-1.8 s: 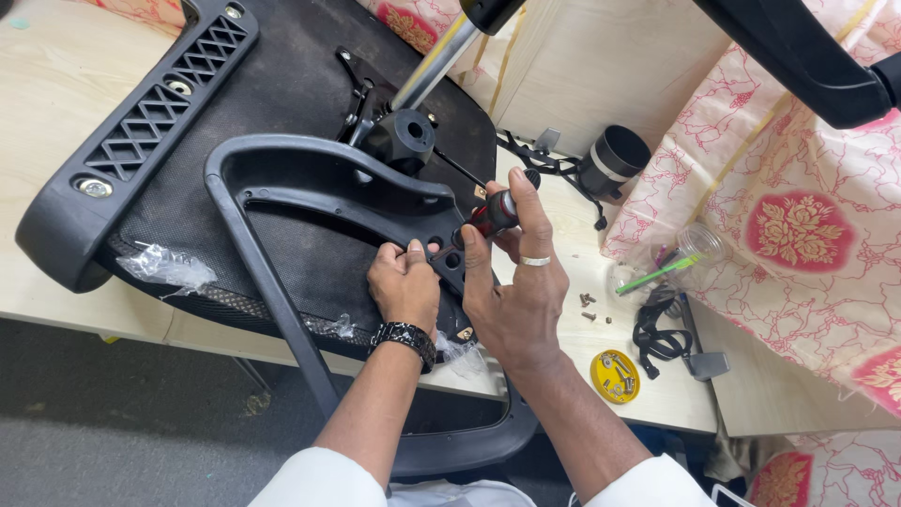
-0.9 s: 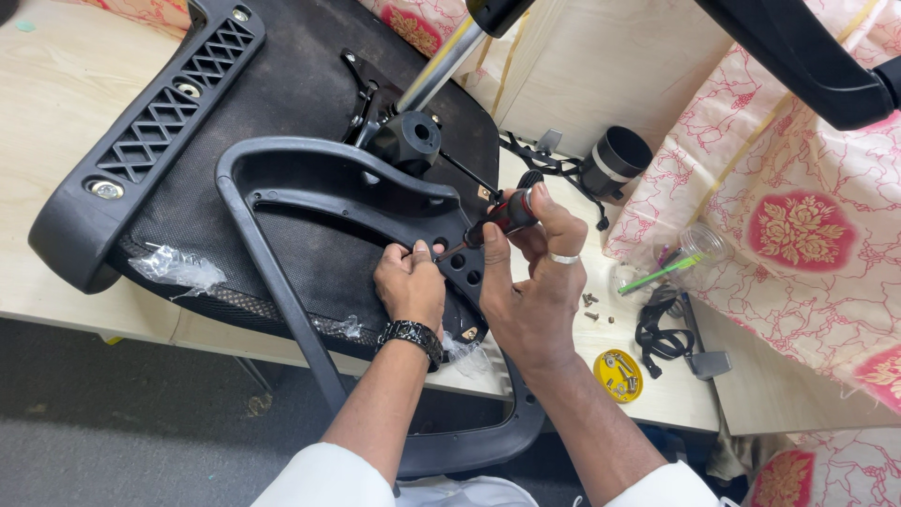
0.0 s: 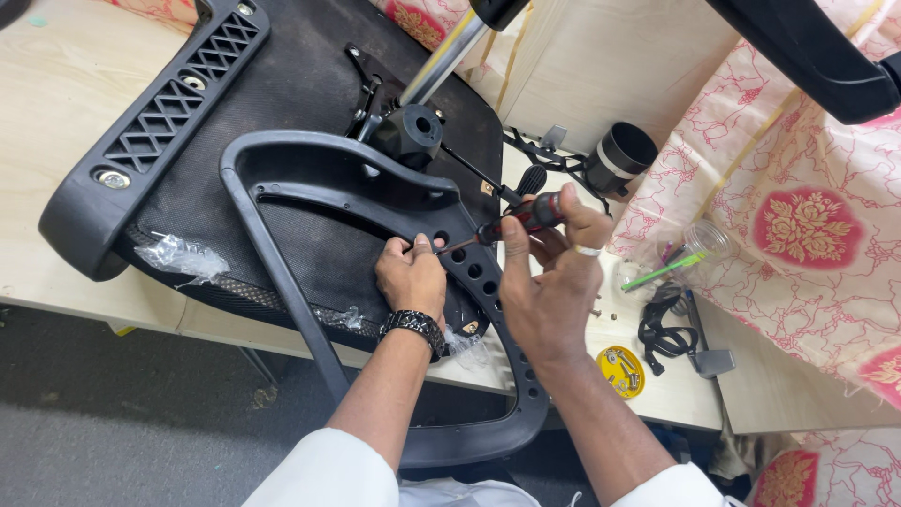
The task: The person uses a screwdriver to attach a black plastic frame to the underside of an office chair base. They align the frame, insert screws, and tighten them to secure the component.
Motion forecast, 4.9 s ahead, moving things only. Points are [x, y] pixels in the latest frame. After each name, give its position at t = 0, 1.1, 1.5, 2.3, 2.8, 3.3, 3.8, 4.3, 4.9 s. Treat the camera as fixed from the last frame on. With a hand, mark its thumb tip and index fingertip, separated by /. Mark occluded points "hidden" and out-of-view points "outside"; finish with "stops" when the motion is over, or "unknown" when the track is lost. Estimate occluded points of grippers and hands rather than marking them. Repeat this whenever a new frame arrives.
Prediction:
black plastic armrest frame: [427, 221] [430, 226] [427, 226] [431, 227] [430, 229] [430, 229] [442, 248] [411, 209] [425, 172]
red and black screwdriver: [497, 230] [506, 258] [479, 250] [491, 248] [508, 263] [550, 233] [531, 314] [567, 279] [562, 307]
left hand: [424, 236]/[428, 245] [428, 237]/[427, 260] [426, 238]/[426, 261] [429, 243]/[430, 265] [428, 242]/[428, 261] [431, 240]/[427, 255] [458, 268]/[431, 271] [422, 226]/[402, 230] [425, 194]/[392, 190]
right hand: [510, 226]/[561, 194] [508, 255]/[533, 265] [501, 272]/[510, 262] [497, 264]/[504, 235] [497, 247]/[513, 270] [569, 229]/[561, 244] [486, 343]/[527, 339] [541, 291]/[548, 310] [527, 310]/[546, 337]

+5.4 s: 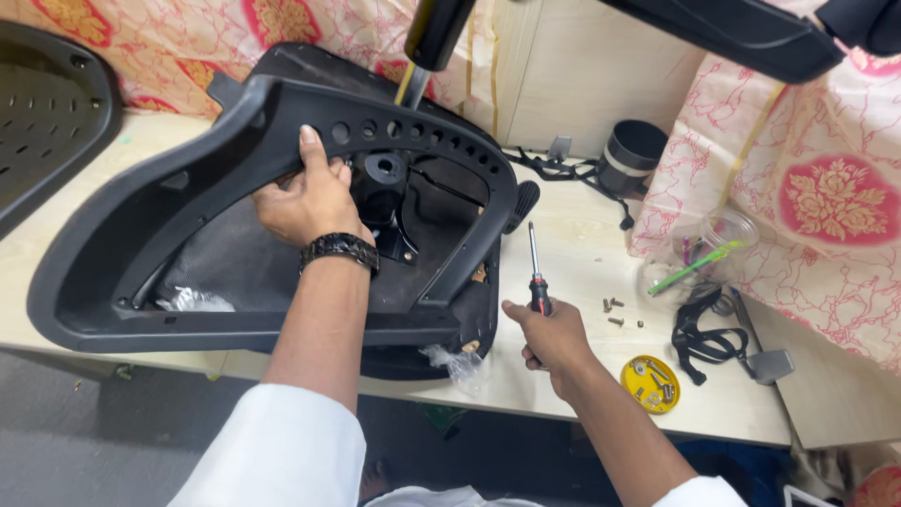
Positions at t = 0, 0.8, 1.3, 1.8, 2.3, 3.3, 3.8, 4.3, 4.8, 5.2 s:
black plastic armrest frame: [293, 120] [322, 111] [318, 127] stops
red and black screwdriver: [539, 290] [514, 296] [528, 308] [568, 336] [588, 346] [537, 357] [542, 359] [563, 356] [600, 343] [592, 337]
left hand: [310, 130]/[288, 138] [333, 120]/[330, 129] [336, 172]/[327, 176] [442, 229]/[440, 225] [597, 347]/[580, 357] [562, 366]/[548, 368] [564, 369]/[554, 372] [586, 366]/[573, 370] [628, 347]/[616, 365] [621, 344]/[609, 358]
right hand: [505, 303]/[530, 322] [473, 284]/[479, 307] [488, 305]/[499, 317] [531, 331]/[539, 346] [590, 362]/[561, 365] [627, 385]/[634, 386] [628, 378]/[632, 375] [623, 377]/[631, 375] [629, 359]/[630, 362] [618, 360]/[618, 352]

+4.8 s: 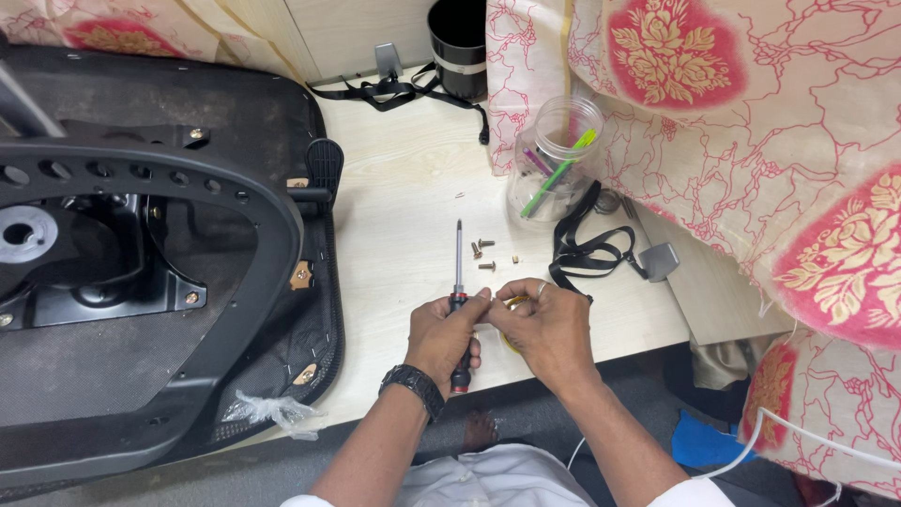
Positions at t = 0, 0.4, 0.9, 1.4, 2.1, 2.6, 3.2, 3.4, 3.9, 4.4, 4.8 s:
black plastic armrest frame: [11, 158] [11, 158] [11, 158] [11, 158] [11, 158] [11, 158] [11, 158] [11, 158] [17, 150] [49, 150] [45, 151]
red and black screwdriver: [458, 300] [445, 296] [409, 301] [265, 273] outside outside outside outside outside outside outside
small metal screw: [491, 299] [483, 292] [437, 305] [276, 283] outside hidden hidden hidden outside outside outside
left hand: [490, 295]/[483, 318] [479, 294]/[473, 314] [443, 297]/[441, 316] [304, 278]/[321, 277] outside outside outside outside outside outside outside
right hand: [493, 310]/[501, 308] [481, 314]/[484, 301] [445, 309]/[447, 304] [352, 260]/[360, 247] outside outside outside outside outside outside outside

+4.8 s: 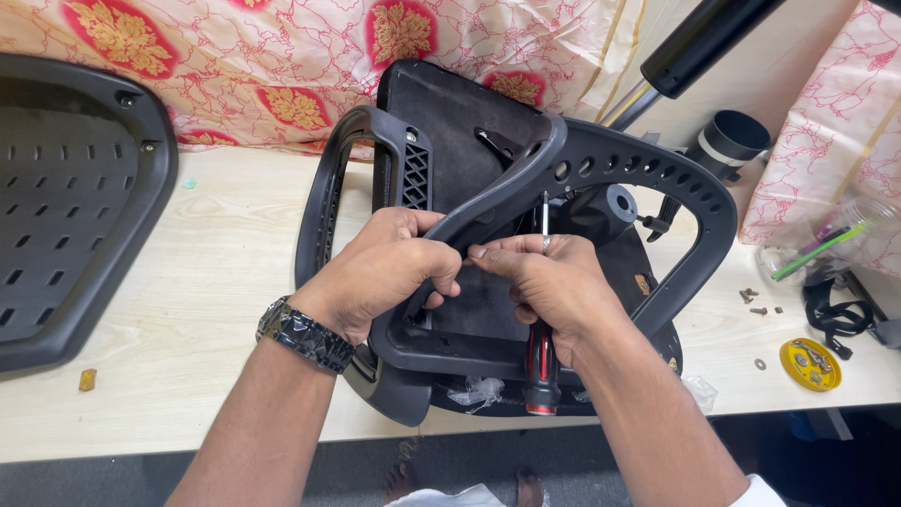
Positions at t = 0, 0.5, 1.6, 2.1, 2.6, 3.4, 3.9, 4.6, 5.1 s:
black plastic armrest frame: [541, 172] [553, 176] [644, 196] [610, 217] [596, 210] [614, 207] stops
red and black screwdriver: [543, 303] [555, 316] [725, 363] [718, 365] [745, 339] [801, 269] [794, 255] [779, 273] [766, 277]
small metal screw: [469, 256] [481, 261] hidden hidden outside outside outside outside [892, 304]
left hand: [455, 274]/[472, 263] [469, 289]/[480, 282] [718, 355]/[675, 313] [686, 355]/[650, 322] [662, 339]/[636, 312] [672, 331]/[666, 324] [675, 325]/[666, 310] stops
right hand: [476, 254]/[484, 261] [490, 263]/[492, 269] [666, 312]/[657, 319] [675, 334]/[654, 319] [741, 316]/[718, 290] [838, 279]/[799, 252] [819, 261]/[824, 240] [801, 259]/[848, 233] [785, 266]/[827, 240]

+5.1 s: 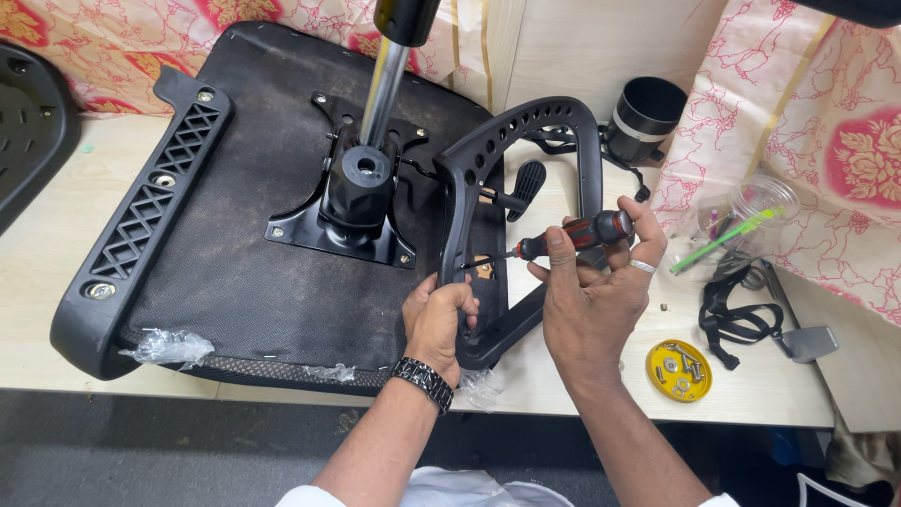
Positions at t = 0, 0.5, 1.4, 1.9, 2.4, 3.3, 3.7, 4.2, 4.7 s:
red and black screwdriver: [541, 246] [546, 246] [529, 237] [527, 236] [524, 245] [518, 246] [520, 248] [521, 240] [518, 236]
small metal screw: [463, 266] [463, 264] [459, 261] [458, 261] [455, 263] [452, 268] [448, 268] [441, 269] [435, 271]
right hand: [555, 233]/[621, 202] [564, 233]/[630, 205] [550, 225]/[615, 192] [542, 226]/[597, 201] [537, 246]/[591, 219] [530, 234]/[587, 220] [537, 233]/[594, 218] [539, 225]/[590, 204] [530, 218]/[583, 189]

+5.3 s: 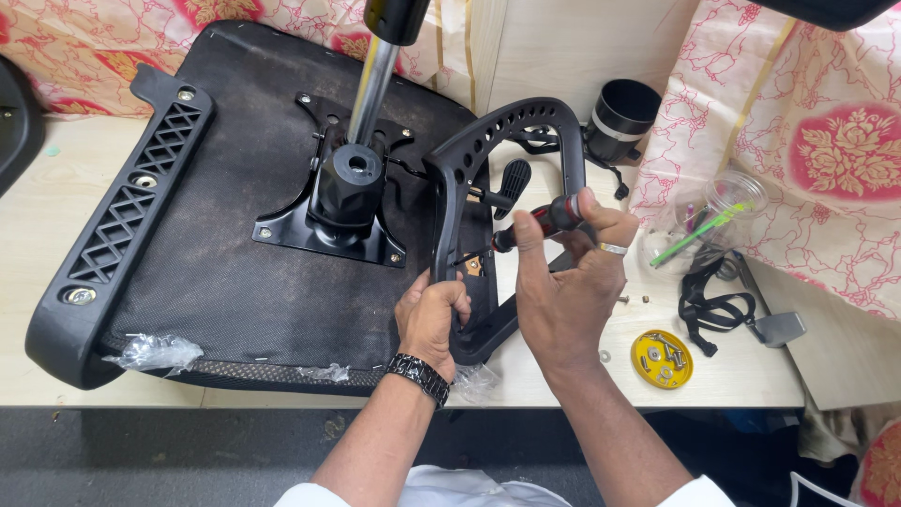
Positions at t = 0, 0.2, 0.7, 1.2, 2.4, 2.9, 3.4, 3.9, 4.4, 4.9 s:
red and black screwdriver: [511, 237] [511, 237] [511, 238] [515, 235] [505, 227] [502, 230] [500, 231] [495, 233] [561, 241] [547, 290]
right hand: [524, 220]/[576, 204] [524, 224]/[574, 203] [522, 218]/[576, 205] [530, 217]/[583, 194] [514, 204]/[567, 180] [509, 209]/[562, 181] [508, 211]/[558, 183] [503, 206]/[555, 184] [600, 230]/[645, 224] [595, 294]/[565, 302]

